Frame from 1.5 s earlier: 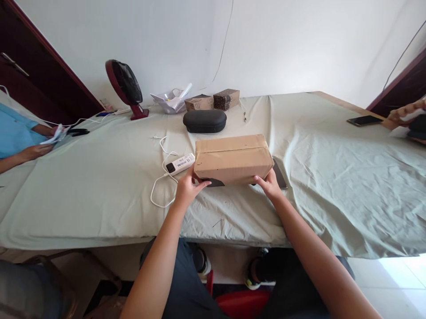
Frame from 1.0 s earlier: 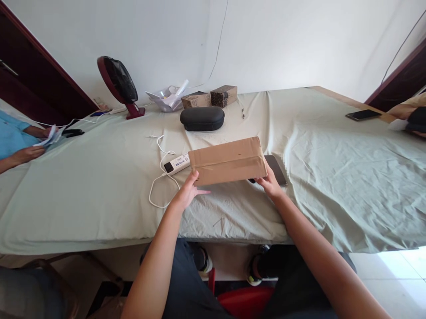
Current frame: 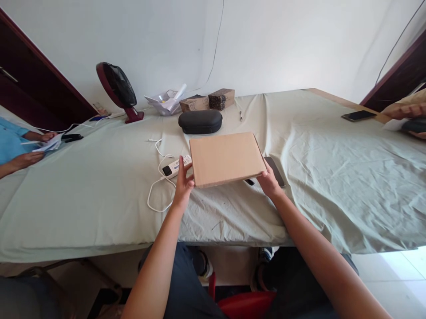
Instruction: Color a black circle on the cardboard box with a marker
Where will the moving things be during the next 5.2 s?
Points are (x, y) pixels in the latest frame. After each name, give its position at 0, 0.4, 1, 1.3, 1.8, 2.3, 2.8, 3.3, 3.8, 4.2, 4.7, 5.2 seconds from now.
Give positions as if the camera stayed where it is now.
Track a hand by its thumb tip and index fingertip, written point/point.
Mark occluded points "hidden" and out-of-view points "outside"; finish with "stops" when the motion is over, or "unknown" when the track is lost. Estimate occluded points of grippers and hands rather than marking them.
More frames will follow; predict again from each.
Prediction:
cardboard box with black-colored corner: (227, 159) (221, 166) (240, 174) (231, 178) (223, 162) (202, 170) (206, 165) (222, 163) (223, 159) (225, 157) (218, 156) (201, 163)
black marker: (250, 183) (250, 183) (250, 183) (250, 183) (250, 183) (247, 173) (245, 164) (247, 170) (250, 177) (262, 178) (248, 196) (232, 203)
left hand: (191, 181)/(180, 156) (199, 194)/(173, 158) (214, 196)/(198, 162) (207, 190)/(188, 159) (198, 178)/(181, 156) (173, 166)/(177, 162) (193, 183)/(164, 153) (206, 187)/(179, 156) (207, 188)/(186, 155) (211, 190)/(190, 157) (217, 190)/(184, 159) (208, 182)/(185, 161)
right hand: (262, 172)/(252, 152) (254, 178)/(248, 156) (256, 203)/(271, 141) (251, 203)/(253, 149) (236, 197)/(253, 149) (232, 186)/(235, 164) (245, 172)/(246, 167) unknown

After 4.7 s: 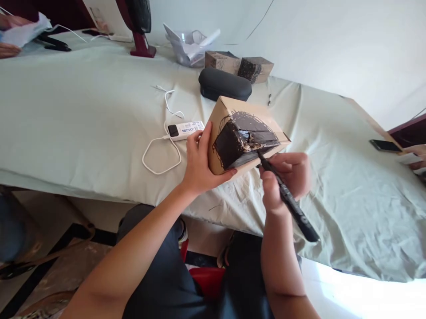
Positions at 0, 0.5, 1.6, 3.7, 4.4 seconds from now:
cardboard box with black-colored corner: (245, 135) (221, 136) (222, 147) (219, 129) (219, 129)
black marker: (288, 197) (263, 197) (291, 186) (246, 163) (241, 157)
left hand: (237, 173)/(210, 122) (227, 161)/(211, 124) (220, 168)/(213, 128) (217, 162)/(198, 127) (271, 201)/(262, 205)
right hand: (266, 170)/(270, 162) (242, 170)/(242, 168) (264, 164)/(264, 162) (245, 165)/(244, 157) (241, 157)/(242, 154)

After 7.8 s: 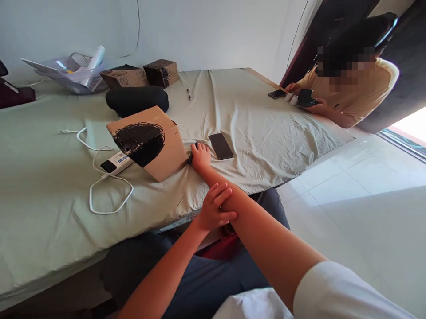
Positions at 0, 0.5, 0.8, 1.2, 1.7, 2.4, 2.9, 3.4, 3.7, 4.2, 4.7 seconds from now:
cardboard box with black-colored corner: (149, 143) (149, 143) (149, 143) (149, 143) (149, 143) (162, 137) (171, 135) (159, 143) (159, 144) (157, 146) (155, 147)
black marker: (192, 153) (192, 153) (191, 154) (188, 158) (189, 161) (193, 158) (197, 161) (207, 153) (209, 150) (207, 152) (202, 159)
left hand: (235, 215)/(241, 213) (226, 198)/(222, 181) (255, 242)/(265, 238) (239, 229)/(242, 228) (173, 196)/(155, 190) (166, 169)/(131, 153) (179, 180)/(144, 162) (167, 173)/(129, 161) (168, 173)/(131, 160) unknown
right hand: (195, 151)/(192, 147) (195, 151)/(192, 147) (194, 152)/(190, 147) (189, 157)/(185, 154) (190, 161)/(186, 155) (196, 160)/(188, 152) (192, 160)/(188, 158) (203, 154)/(202, 134) (207, 156)/(210, 135) (206, 154)/(206, 146) (203, 163)/(203, 161)

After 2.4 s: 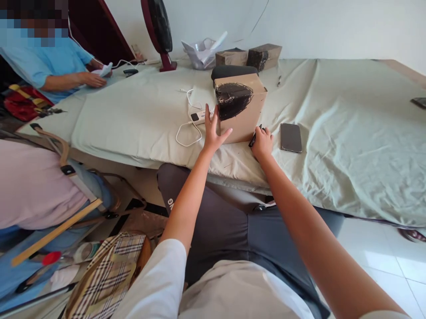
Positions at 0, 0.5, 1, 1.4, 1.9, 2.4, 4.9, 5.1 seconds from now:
cardboard box with black-colored corner: (239, 107) (249, 105) (234, 113) (233, 114) (231, 115) (229, 115) hidden (229, 117)
black marker: (255, 136) (259, 140) (274, 134) (275, 135) (274, 135) (264, 141) (262, 137) (262, 138)
left hand: (231, 131)/(216, 106) (238, 142)/(223, 112) (230, 135)/(211, 114) (230, 136)/(211, 114) unknown
right hand: (256, 140)/(253, 131) (254, 137)/(251, 133) (269, 134)/(278, 114) (270, 140)/(285, 121) (271, 137)/(274, 130) (263, 145)/(263, 144) (269, 130)/(266, 131) (278, 131)/(272, 131)

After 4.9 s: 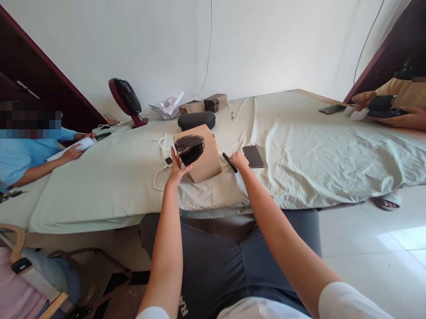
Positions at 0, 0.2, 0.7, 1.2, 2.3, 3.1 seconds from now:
cardboard box with black-colored corner: hidden (199, 153) (220, 148) (217, 163) (230, 158) (219, 175)
right hand: (234, 156)/(232, 157) (239, 156)/(236, 156) (244, 176)/(242, 142) (260, 162)/(255, 138) (259, 187)/(258, 145) (248, 166)/(238, 157)

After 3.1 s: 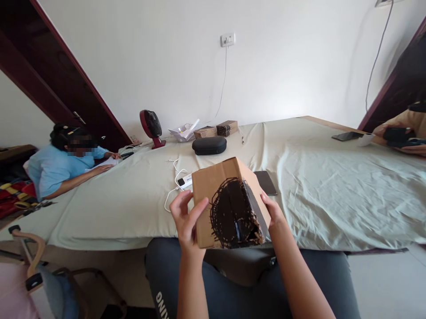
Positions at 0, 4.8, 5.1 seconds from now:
cardboard box with black-colored corner: (230, 204) (238, 196) (201, 195)
left hand: (206, 212)/(206, 201) (211, 233)/(198, 190) (196, 208)/(169, 190)
right hand: (259, 195)/(249, 184) (250, 217)/(239, 190) (241, 189)/(237, 182)

